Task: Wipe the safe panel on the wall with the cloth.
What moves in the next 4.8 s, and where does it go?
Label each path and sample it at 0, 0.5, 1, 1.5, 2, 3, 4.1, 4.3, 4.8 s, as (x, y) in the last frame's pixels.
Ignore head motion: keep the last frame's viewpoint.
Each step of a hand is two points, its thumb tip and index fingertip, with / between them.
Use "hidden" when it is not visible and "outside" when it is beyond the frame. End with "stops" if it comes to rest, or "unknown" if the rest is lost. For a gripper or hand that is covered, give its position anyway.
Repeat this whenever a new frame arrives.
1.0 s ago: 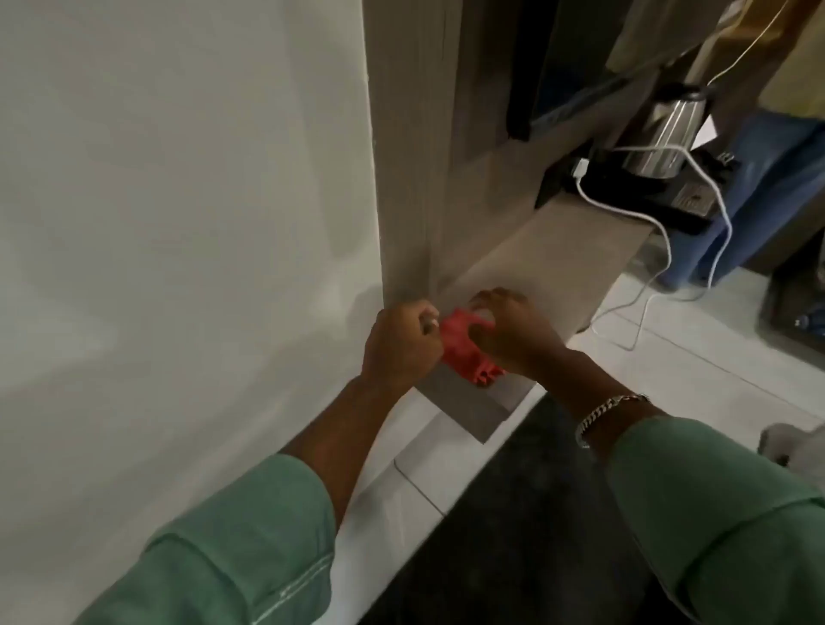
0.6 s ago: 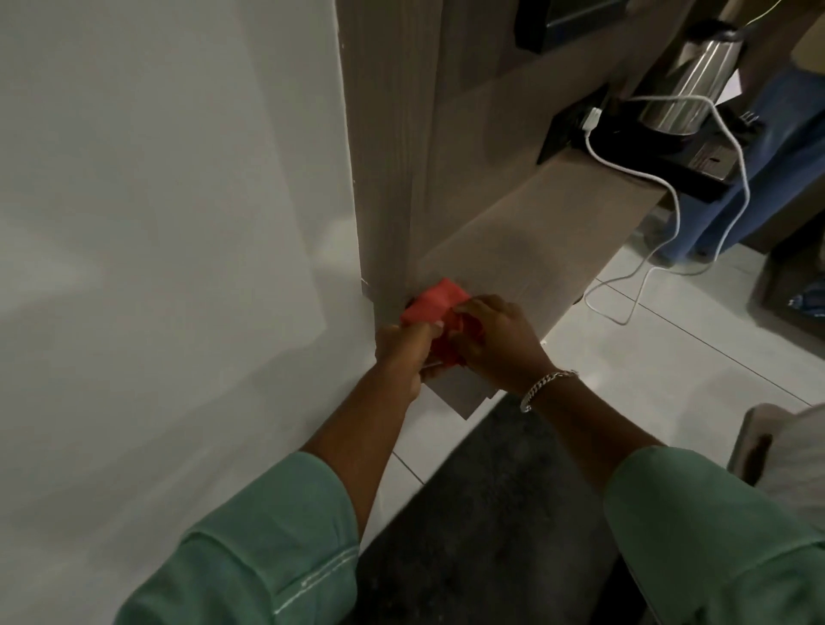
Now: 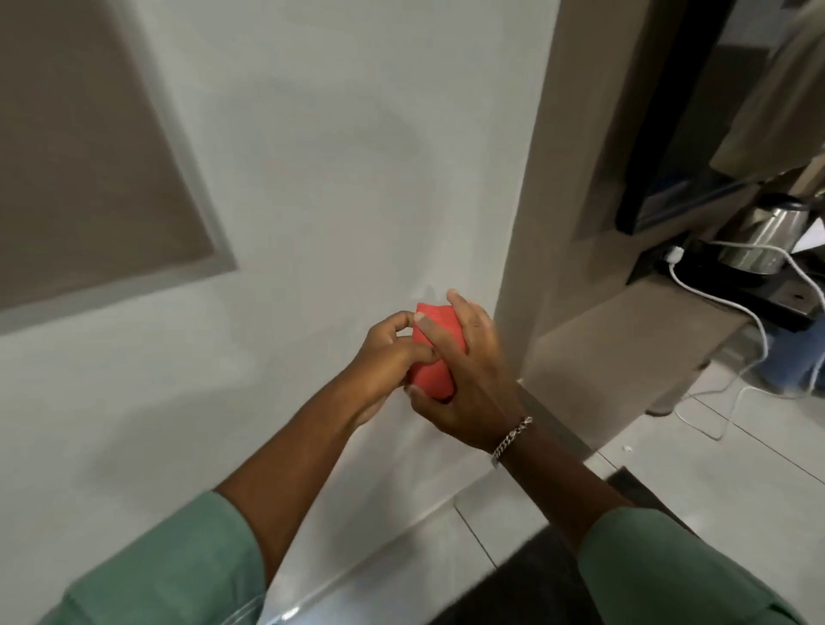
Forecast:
red cloth: (437, 350) outside outside outside outside outside outside outside outside
right hand: (408, 385)/(416, 317) outside outside outside outside outside outside outside outside

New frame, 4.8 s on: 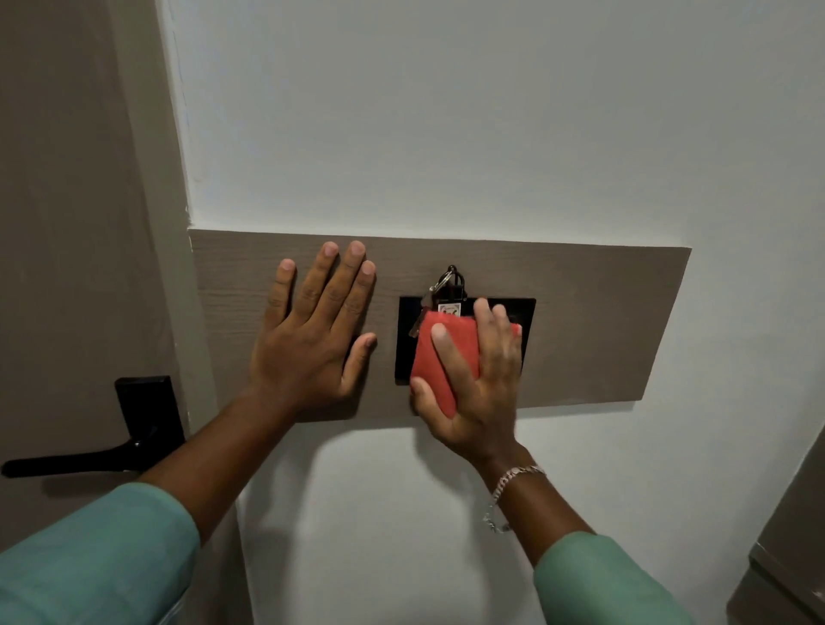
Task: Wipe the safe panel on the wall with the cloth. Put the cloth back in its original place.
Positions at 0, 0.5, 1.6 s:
red cloth: (454, 360) (464, 364) (785, 551)
left hand: (368, 328)/(360, 259) (368, 349)/(351, 275) (790, 538)/(770, 523)
right hand: (416, 369)/(440, 318) (430, 378)/(452, 319) (800, 550)/(801, 530)

